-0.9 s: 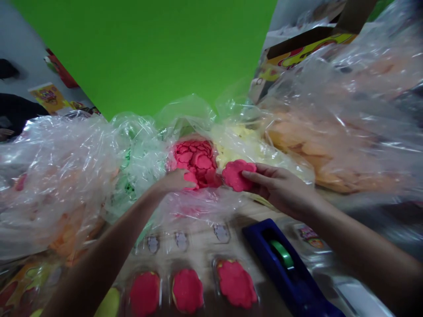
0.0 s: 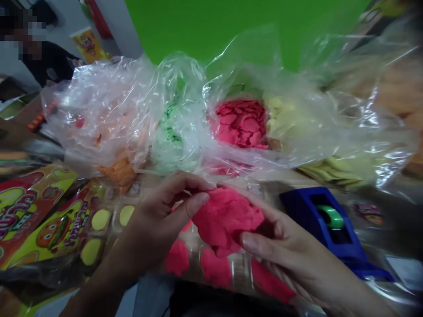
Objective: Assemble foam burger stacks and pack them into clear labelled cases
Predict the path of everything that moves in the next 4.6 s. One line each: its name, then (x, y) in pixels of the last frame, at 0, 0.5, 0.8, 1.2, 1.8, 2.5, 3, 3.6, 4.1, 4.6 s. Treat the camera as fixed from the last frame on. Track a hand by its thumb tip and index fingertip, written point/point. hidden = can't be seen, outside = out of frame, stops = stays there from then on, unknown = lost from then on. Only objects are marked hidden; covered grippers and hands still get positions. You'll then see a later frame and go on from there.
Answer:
bunch of red foam slices: (226, 220) (184, 253) (177, 233) (205, 221) (204, 224) (174, 237) (177, 263) (191, 290) (183, 283) (200, 242)
red foam slice: hidden (167, 253) (151, 224) (140, 223) (154, 218) (147, 219) stops
red foam slice: hidden hidden hidden hidden hidden hidden hidden hidden (136, 281) (138, 265)
left hand: (202, 197)/(209, 195) (164, 242)/(164, 236) (147, 222)/(145, 218) (138, 219)/(135, 214) (155, 214)/(156, 202) (165, 245)/(166, 222) unknown
right hand: (240, 231)/(221, 186) (193, 250)/(190, 228) (176, 239)/(182, 225) (201, 224)/(203, 212) (201, 226)/(202, 213) (181, 247)/(178, 224) (181, 270)/(178, 249) (185, 274)/(189, 258) (183, 269)/(183, 252) (194, 248)/(199, 235)

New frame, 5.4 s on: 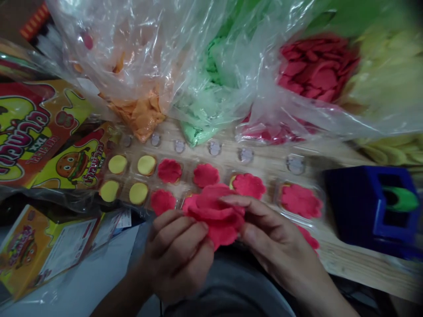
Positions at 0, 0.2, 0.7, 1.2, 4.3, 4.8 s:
bunch of red foam slices: (217, 214) (219, 216) (216, 211) (216, 201) hidden hidden
left hand: (199, 242)/(209, 246) (226, 278)/(219, 249) (204, 232)/(197, 202) (141, 163)/(140, 160) unknown
right hand: (234, 223)/(223, 202) (233, 207)/(231, 208) (220, 227)/(229, 195) (217, 206)/(213, 196) (280, 70)/(282, 58) unknown

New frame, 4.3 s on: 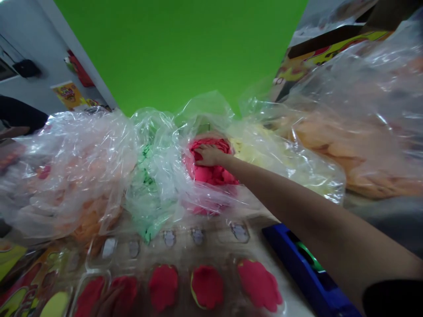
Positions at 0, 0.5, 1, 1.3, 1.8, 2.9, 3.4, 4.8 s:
red foam slice: hidden hidden (204, 137) (176, 236) outside outside stops
red foam slice: hidden hidden (216, 152) (190, 284) hidden outside outside outside

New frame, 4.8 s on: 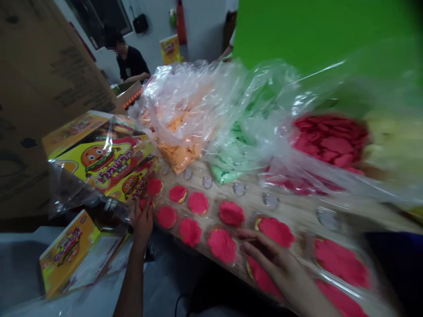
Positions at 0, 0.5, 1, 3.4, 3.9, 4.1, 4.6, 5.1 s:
bunch of green foam lettuce: hidden hidden hidden (245, 122) (272, 116) (286, 138) (255, 113) (309, 164)
clear bag of red foam slices: (324, 154) (324, 154) (324, 154) (314, 150) (320, 147) stops
left hand: (150, 205)/(149, 197) (299, 95)/(313, 115) unknown
right hand: (242, 240)/(233, 234) outside/(408, 57) outside/(422, 50) (332, 135)/(325, 141) (377, 84)/(316, 99) (369, 93)/(316, 102) (295, 81)/(290, 82) (355, 159)/(336, 142)

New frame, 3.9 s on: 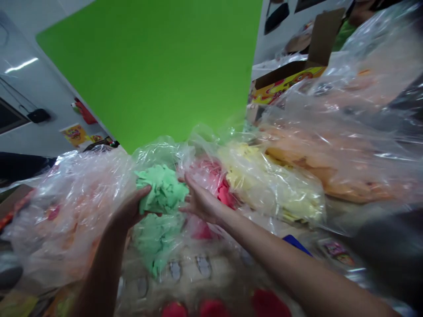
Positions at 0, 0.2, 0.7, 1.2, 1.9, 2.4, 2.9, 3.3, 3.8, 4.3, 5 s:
bunch of green foam lettuce: (162, 189) (178, 206) (154, 186) (196, 230) outside outside outside outside outside outside outside
green foam lettuce leaf: hidden hidden hidden hidden outside outside outside (277, 315) outside stops
left hand: (154, 186)/(161, 196) (177, 203)/(174, 203) (131, 181)/(140, 184) (163, 223)/(164, 204) unknown
right hand: (185, 174)/(172, 179) (186, 180)/(165, 193) (156, 169)/(158, 166) (197, 241)/(187, 223) unknown

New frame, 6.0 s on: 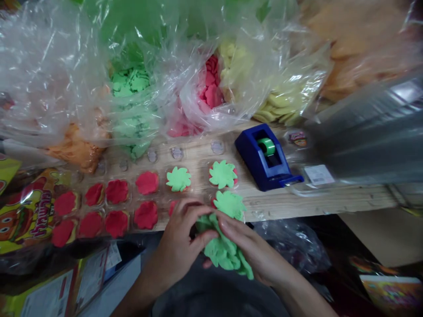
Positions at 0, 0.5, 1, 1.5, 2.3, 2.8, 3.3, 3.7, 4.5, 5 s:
bunch of green foam lettuce: (225, 247) (242, 247) (224, 233) (232, 229) (219, 229) (193, 236) (183, 221) (187, 230) hidden hidden
green foam lettuce leaf: (206, 225) (185, 215) (186, 217) (181, 219) (184, 210) hidden hidden hidden hidden hidden
green foam lettuce leaf: hidden hidden hidden hidden hidden (174, 214) (144, 180) stops
green foam lettuce leaf: hidden hidden hidden hidden hidden hidden hidden hidden (112, 191) (120, 186)
left hand: (212, 228)/(212, 215) (176, 207)/(176, 206) (180, 211)/(180, 210) (174, 210)/(179, 203) (188, 222)/(186, 199) (158, 203)/(160, 203) (151, 200)/(155, 189) (142, 214)/(145, 210) (110, 202)/(114, 194) (122, 197)/(125, 192)
right hand: (216, 217)/(197, 208) (228, 218)/(214, 216) (218, 205)/(206, 201) (227, 201)/(213, 198) (223, 192)/(201, 195) (187, 196)/(169, 202) (185, 181)/(162, 190) (183, 189)/(165, 197) (168, 181)/(147, 190) (176, 176)/(155, 185)

